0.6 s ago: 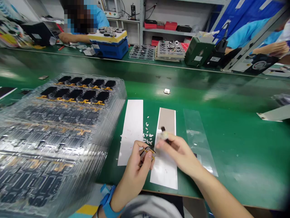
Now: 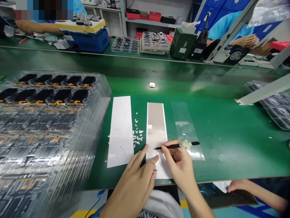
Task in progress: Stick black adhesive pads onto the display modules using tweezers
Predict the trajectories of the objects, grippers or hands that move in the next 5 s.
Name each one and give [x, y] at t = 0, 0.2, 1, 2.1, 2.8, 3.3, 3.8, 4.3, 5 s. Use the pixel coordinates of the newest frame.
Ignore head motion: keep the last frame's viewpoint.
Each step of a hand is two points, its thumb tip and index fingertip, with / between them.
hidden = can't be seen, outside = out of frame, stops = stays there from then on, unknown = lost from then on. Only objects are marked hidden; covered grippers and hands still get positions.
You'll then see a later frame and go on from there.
black tweezers with taped grip: [177, 146] [176, 145] [190, 159] [189, 158] [219, 152] [210, 157] [210, 156] [218, 156] [217, 163]
display module with orange flex cable: [154, 170] [154, 170] [150, 153] [150, 154] [176, 161] [174, 155] [174, 155] [177, 160] [157, 150]
clear film with black adhesive pads: [185, 130] [185, 130] [185, 130] [185, 130] [185, 130] [190, 135] [188, 135] [187, 137] [185, 127]
small black adhesive pad: hidden hidden hidden hidden [178, 154] [181, 154] [184, 153] [188, 153] [169, 156]
left hand: [153, 173]/[160, 170] [152, 172]/[158, 172] [147, 146]/[151, 150] [149, 148]/[147, 152] [178, 161]/[179, 163] [177, 154]/[177, 157] [176, 156]/[177, 157] [178, 160]/[185, 160] [161, 150]/[170, 145]
right hand: [163, 147]/[163, 148] [162, 145]/[162, 149] [174, 153]/[178, 157] [173, 152]/[176, 156] [202, 151]/[206, 150] [192, 158]/[196, 156] [194, 156]/[196, 155] [204, 154]/[207, 153] [191, 156]/[198, 161]

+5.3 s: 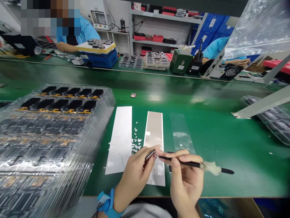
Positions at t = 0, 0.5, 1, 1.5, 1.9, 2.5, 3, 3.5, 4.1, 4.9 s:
black tweezers with taped grip: [195, 165] [190, 169] [189, 170] [187, 166] [187, 166] [187, 167] [188, 170] [186, 170] [189, 170] [186, 169]
display module with orange flex cable: [151, 155] [147, 151] [148, 149] [147, 148] [147, 148] [147, 148] [146, 147] [146, 147] [147, 149] [147, 150]
left hand: [153, 155]/[161, 144] [151, 156]/[156, 137] [151, 156]/[156, 137] [152, 156]/[155, 137] [152, 156]/[155, 136] [151, 155]/[154, 137] [151, 154]/[155, 136] [151, 155]/[155, 136] [151, 155]/[157, 137] [150, 155]/[157, 137]
right hand: [176, 158]/[181, 161] [170, 158]/[175, 161] [170, 159]/[175, 163] [169, 158]/[174, 159] [170, 158]/[174, 159] [169, 158]/[174, 161] [167, 160]/[174, 162] [166, 160]/[172, 163] [170, 160]/[176, 163] [166, 159]/[172, 162]

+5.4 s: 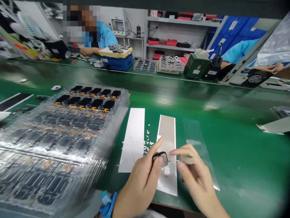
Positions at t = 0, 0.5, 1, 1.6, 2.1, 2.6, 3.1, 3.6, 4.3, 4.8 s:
black tweezers with taped grip: [188, 160] [187, 101] [199, 126] [173, 192] [156, 179] [157, 172] [162, 147] [163, 144] [162, 151] [158, 148]
display module with orange flex cable: [160, 159] [184, 104] [164, 102] stops
display module with orange flex cable: [97, 104] [97, 104] [97, 104] [140, 164] [144, 156] [145, 159] [142, 161] [141, 157] stops
left hand: [160, 156]/[162, 138] [84, 127]/[97, 118] [98, 103]/[101, 97] [141, 167]/[144, 167] [149, 156]/[151, 158] [150, 159]/[152, 162] [143, 157]/[143, 161] [144, 153]/[141, 158] stops
right hand: [177, 162]/[173, 164] [187, 99]/[188, 97] [188, 125]/[193, 129] [155, 168]/[155, 167] [155, 158]/[149, 154] [156, 153]/[152, 155] [148, 151]/[147, 155] [146, 152]/[149, 160] [144, 153]/[147, 160] [149, 148]/[149, 156]

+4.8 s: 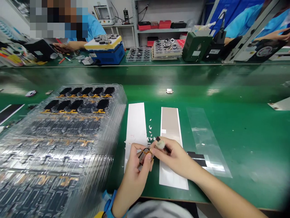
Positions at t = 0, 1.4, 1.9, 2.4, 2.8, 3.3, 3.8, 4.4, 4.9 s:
black tweezers with taped grip: [162, 145] [208, 150] [204, 149] [201, 147] [210, 151] [223, 161] [230, 179] [228, 192] [227, 191]
display module with orange flex cable: [145, 156] [174, 165] [171, 163] [168, 161] [177, 168] [180, 169] [173, 163] [174, 169] [176, 170]
white sheet of beige adhesive patches: [172, 145] [162, 139] [134, 138] [149, 128] [165, 138] [173, 145] [173, 148] [175, 148] [176, 149]
small beige adhesive patch: hidden hidden hidden hidden hidden [185, 156] [184, 166] [184, 172] [184, 178]
left hand: [149, 151]/[146, 154] [178, 169]/[181, 167] unknown
right hand: [153, 146]/[154, 153] [194, 147]/[194, 148] unknown

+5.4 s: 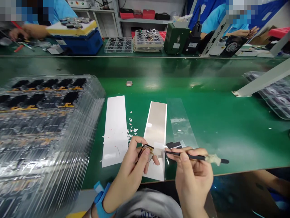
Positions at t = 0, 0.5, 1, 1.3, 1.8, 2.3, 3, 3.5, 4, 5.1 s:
black tweezers with taped grip: [197, 157] [184, 160] [183, 159] [183, 160] [181, 161] [207, 155] [206, 154] [200, 155] [207, 154] [205, 166]
display module with orange flex cable: [146, 152] [145, 149] [145, 150] [145, 150] [142, 151] [144, 153] [166, 167] [165, 165] [165, 164] [147, 152]
clear film with black adhesive pads: [180, 126] [180, 126] [180, 126] [180, 126] [180, 126] [180, 126] [179, 132] [180, 132] [180, 131] [179, 126]
small beige adhesive patch: [157, 152] [148, 149] [147, 150] [147, 151] [145, 151] hidden hidden hidden hidden hidden
left hand: [147, 145]/[147, 149] [142, 143]/[146, 145] [143, 144]/[145, 147] [144, 145]/[144, 147] [144, 143]/[142, 146] [146, 149]/[144, 150] [164, 170]/[172, 168] [164, 169]/[171, 169] [163, 165]/[170, 163] [153, 148]/[161, 145]
right hand: [183, 152]/[187, 153] [170, 152]/[175, 156] [170, 152]/[175, 155] [170, 152]/[174, 156] [166, 154]/[171, 157] [187, 147]/[195, 149] [189, 152]/[191, 152] [186, 156]/[188, 156] [195, 153]/[198, 153] [185, 156]/[195, 161]

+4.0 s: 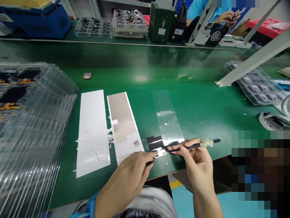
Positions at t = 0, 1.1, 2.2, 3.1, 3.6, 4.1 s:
black tweezers with taped grip: [192, 147] [188, 168] [173, 162] [174, 159] [173, 162] [173, 162]
display module with orange flex cable: [150, 162] [127, 154] [130, 146] stops
left hand: [148, 164]/[155, 161] [135, 149]/[144, 145] [133, 149]/[137, 126] stops
right hand: [181, 147]/[184, 147] [167, 157]/[177, 163] [152, 152]/[158, 156] [152, 150]/[158, 154] [151, 152]/[158, 156] [150, 152]/[156, 157]

